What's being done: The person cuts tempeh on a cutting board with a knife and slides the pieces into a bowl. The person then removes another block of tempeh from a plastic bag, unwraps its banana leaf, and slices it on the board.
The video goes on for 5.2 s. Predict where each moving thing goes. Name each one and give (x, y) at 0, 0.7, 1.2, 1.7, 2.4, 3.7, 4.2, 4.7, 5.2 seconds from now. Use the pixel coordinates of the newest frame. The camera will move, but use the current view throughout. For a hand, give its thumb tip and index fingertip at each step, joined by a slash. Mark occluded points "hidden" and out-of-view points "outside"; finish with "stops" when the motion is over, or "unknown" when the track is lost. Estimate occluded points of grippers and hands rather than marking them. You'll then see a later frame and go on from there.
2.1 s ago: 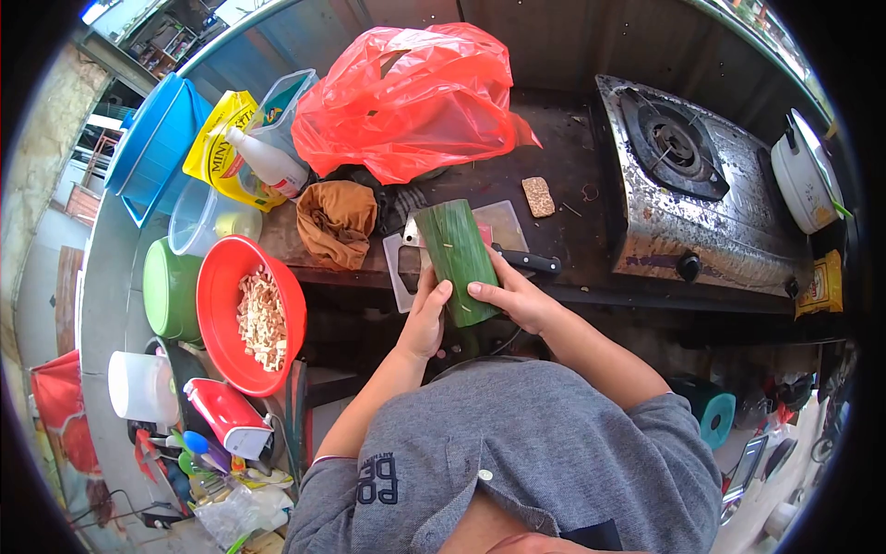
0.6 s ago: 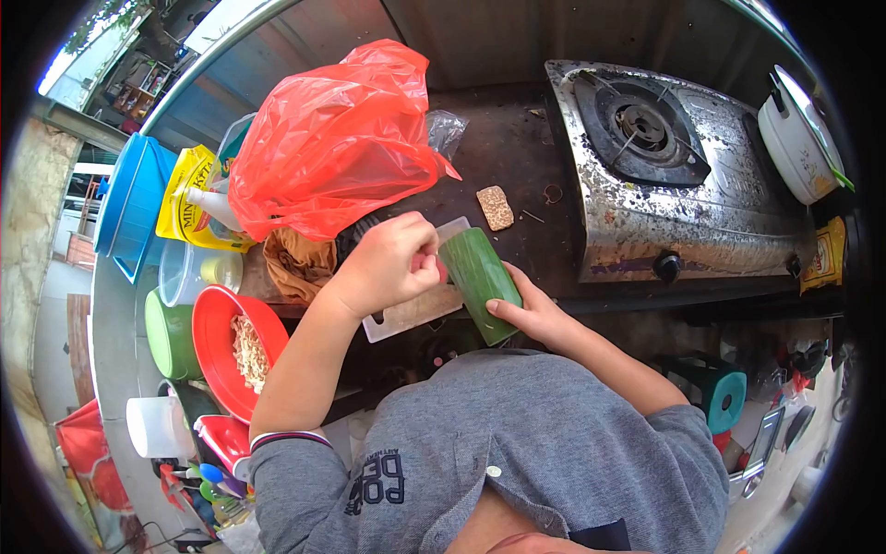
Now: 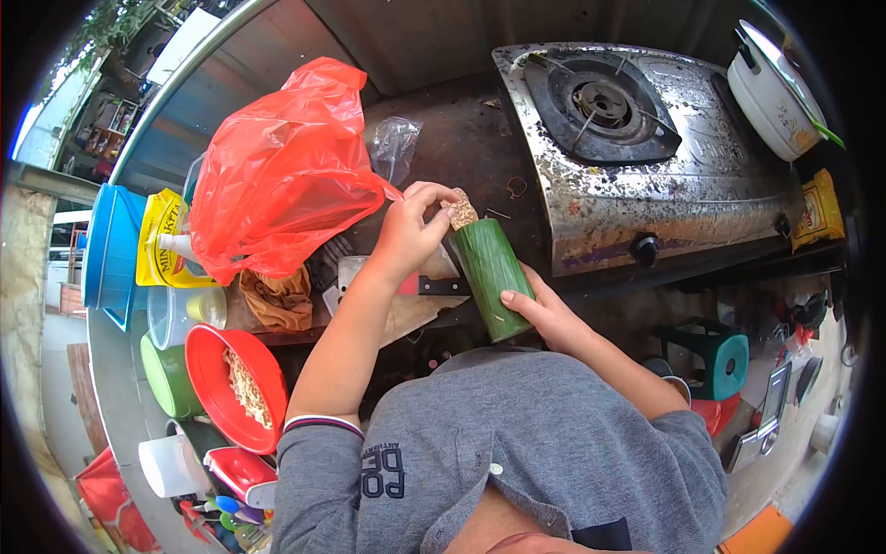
white cylindrical tempeh block: (494, 278) (470, 258) (475, 268) (488, 284) (468, 257) (368, 430) (354, 448) (354, 419) (366, 395)
green banana leaf wrapper: (494, 278) (470, 259) (475, 263) (488, 284) (470, 265) (397, 406) (439, 377) (396, 417) (392, 381)
narrow banana leaf strip: hidden hidden hidden hidden hidden (334, 393) (326, 412) (357, 432) (361, 418)
left hand: (452, 214)/(453, 202) (467, 315)/(471, 304) (474, 325)/(483, 307) (462, 206)/(465, 195) (482, 285)/(456, 229) (321, 417)/(364, 389) (306, 444)/(360, 413) (380, 452)/(334, 387) (396, 419)/(336, 374)
right hand: (504, 292)/(507, 262) (482, 277)/(488, 244) (493, 285)/(486, 270) (507, 287)/(495, 269) (473, 308)/(487, 236) (414, 403)/(399, 381) (448, 377)/(444, 341) (384, 409)/(371, 386) (377, 382)/(380, 370)

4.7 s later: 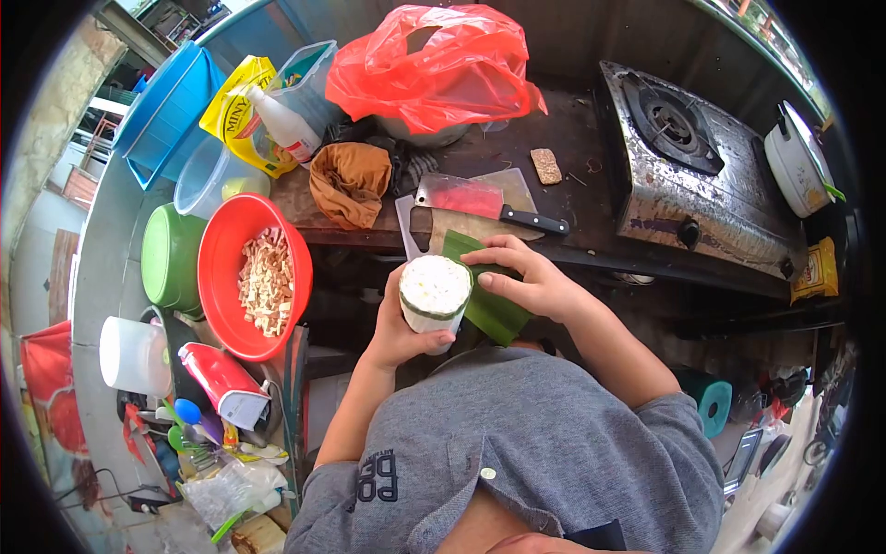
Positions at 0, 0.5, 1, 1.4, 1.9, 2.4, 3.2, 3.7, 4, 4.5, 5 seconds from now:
white cylindrical tempeh block: (435, 298) (457, 273) (455, 265) (453, 271) (451, 273) (455, 253) (452, 243) (470, 232) (456, 234) (432, 237) (471, 213)
green banana leaf wrapper: (490, 296) (496, 264) (495, 256) (465, 203) (458, 204) (517, 182) (528, 147) stops
narrow banana leaf strip: (432, 314) (443, 299) (442, 291) (450, 234) (459, 222) (515, 141) hidden hidden hidden hidden hidden
small banana leaf scrap: hidden hidden hidden hidden hidden hidden (453, 209) (479, 199) (475, 190) (532, 132) (532, 132)
left hand: (454, 340)/(420, 260) (475, 311)/(436, 241) (476, 303)/(431, 236) (451, 265)/(442, 227) (456, 252)/(440, 228) (470, 285)/(437, 222) (415, 206)/(465, 208) (450, 215)/(469, 204) (422, 198)/(471, 192) (425, 215)/(427, 209) (485, 236)/(471, 177)
right hand: (484, 282)/(470, 261) (488, 249)/(483, 248) (495, 235)/(486, 232) (490, 230)/(481, 208) (494, 232)/(495, 219) (547, 152)/(553, 150) (512, 170)/(511, 151) (499, 187)/(497, 177) (503, 169)/(504, 167) (528, 233)/(521, 201) (541, 229)/(524, 204)

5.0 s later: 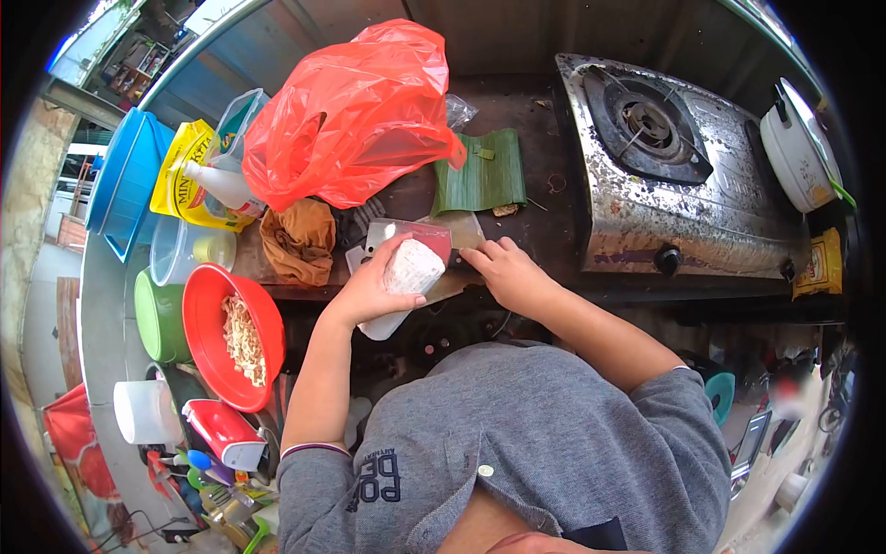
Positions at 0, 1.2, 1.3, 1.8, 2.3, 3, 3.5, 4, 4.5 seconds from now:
white cylindrical tempeh block: (407, 277) (432, 260) (436, 260) (431, 260) (431, 260) (428, 260) (427, 266) (419, 270) (420, 270)
black-handled cleaver knife: (432, 242) (484, 248) (474, 256) (462, 259) (459, 257) (455, 254) (465, 249) (450, 262) (448, 263)
left hand: (422, 303)/(406, 233) (436, 286)/(426, 236) (436, 285)/(427, 239) (438, 277)/(428, 242) (437, 277)/(429, 242) (438, 275)/(427, 238) (430, 288)/(424, 243) (427, 281)/(422, 252) (429, 278)/(425, 251)
right hand: (492, 275)/(470, 251) (528, 317)/(529, 276) (519, 326)/(518, 283) (510, 337)/(504, 286) (495, 326)/(502, 295) (490, 305)/(494, 291) (496, 303)/(505, 284) (495, 330)/(497, 292) (487, 327)/(491, 299)

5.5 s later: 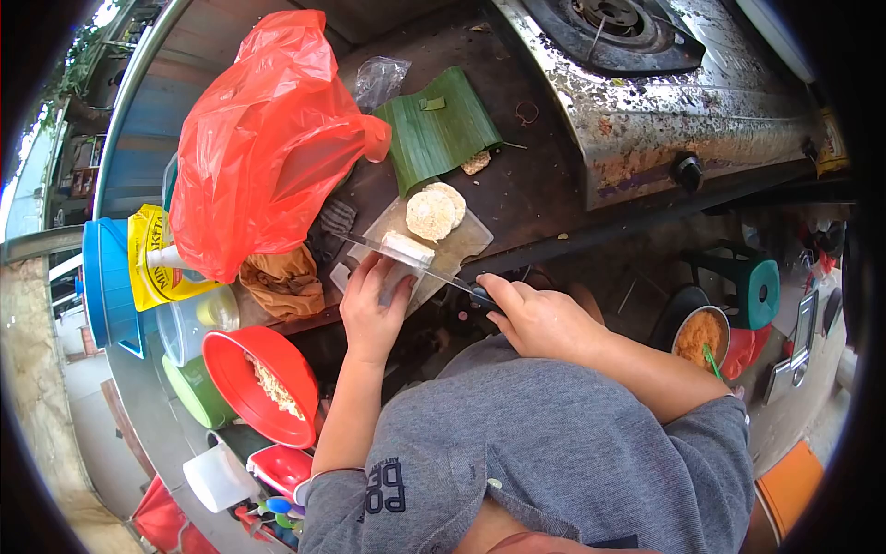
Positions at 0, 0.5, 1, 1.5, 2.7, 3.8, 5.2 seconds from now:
white cylindrical tempeh block: (399, 274) (397, 277) (400, 277) (399, 273) (398, 275) (395, 285) (426, 120)
black-handled cleaver knife: (421, 269) (416, 266) (425, 261) (419, 248) (429, 244) (423, 272) (545, 196)
left hand: (407, 280)/(390, 257) (409, 280)/(391, 259) (410, 278)/(393, 259) (409, 279)/(391, 259) (403, 282)/(388, 261) (405, 283)/(390, 268) (432, 147)/(419, 85)
right hand: (495, 319)/(491, 282) (491, 326)/(484, 282) (483, 299)/(484, 281) (489, 303)/(492, 273) (481, 285)/(488, 266) (475, 309)/(478, 291) (585, 272)/(578, 248)

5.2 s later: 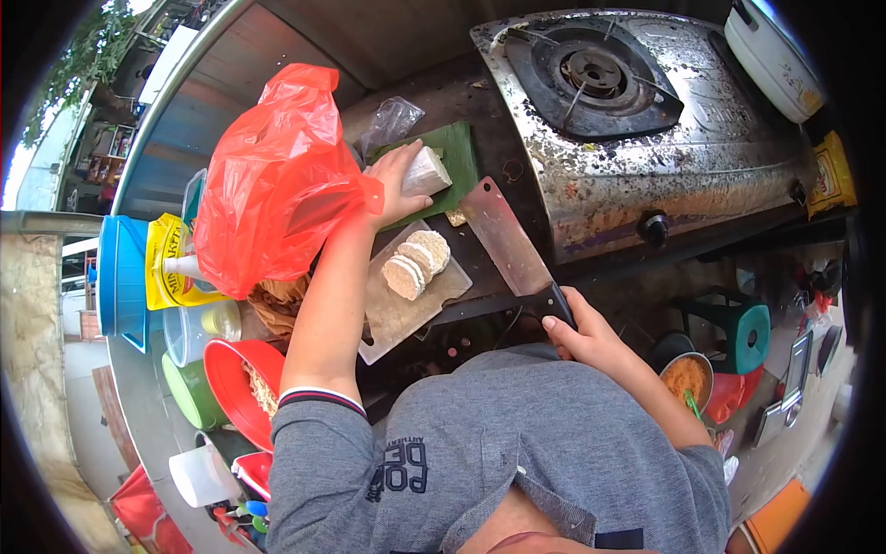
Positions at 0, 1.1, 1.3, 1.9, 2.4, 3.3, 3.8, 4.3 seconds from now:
black-handled cleaver knife: (515, 251) (483, 232) (485, 234) (442, 257) (418, 288) (419, 267) (407, 284) (403, 286)
stack of round tempeh slices: (417, 263) (422, 260) (419, 265) (385, 286) (382, 296) (386, 287) (385, 288) (382, 295)
left hand: (424, 200)/(417, 142) (410, 295)/(433, 228) (410, 295)/(428, 237) (402, 298)/(375, 270) (402, 302)/(362, 278) (391, 293)/(377, 287) (373, 290)/(373, 277) (410, 314)/(353, 267)
right hand: (544, 319)/(544, 298) (536, 290)/(528, 273) (537, 293)/(529, 274) (497, 313)/(497, 281) (470, 324)/(471, 298) (464, 313)/(468, 286) (446, 328)/(448, 307) (442, 329)/(445, 305)

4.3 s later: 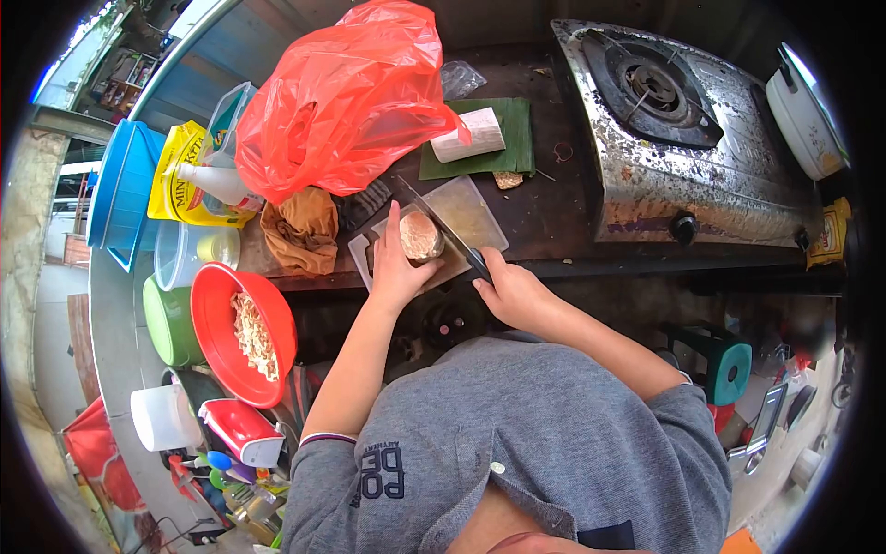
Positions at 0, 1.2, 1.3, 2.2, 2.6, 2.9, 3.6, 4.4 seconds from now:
black-handled cleaver knife: (447, 231) (418, 262) (419, 262) (425, 256) (425, 254) (426, 251) (477, 249) (480, 238)
left hand: (442, 265)/(394, 204) (405, 238)/(396, 230) (405, 238)/(397, 231) (408, 240)/(400, 231) (408, 241)/(399, 231) (410, 239)/(399, 230) (396, 261)/(427, 222) (446, 259)/(423, 218)
right hand: (479, 281)/(485, 259) (459, 314)/(464, 284) (460, 316)/(466, 288) (465, 308)/(476, 294) (465, 308)/(477, 294) (467, 300)/(479, 288) (531, 325)/(537, 295) (519, 292)/(529, 274)

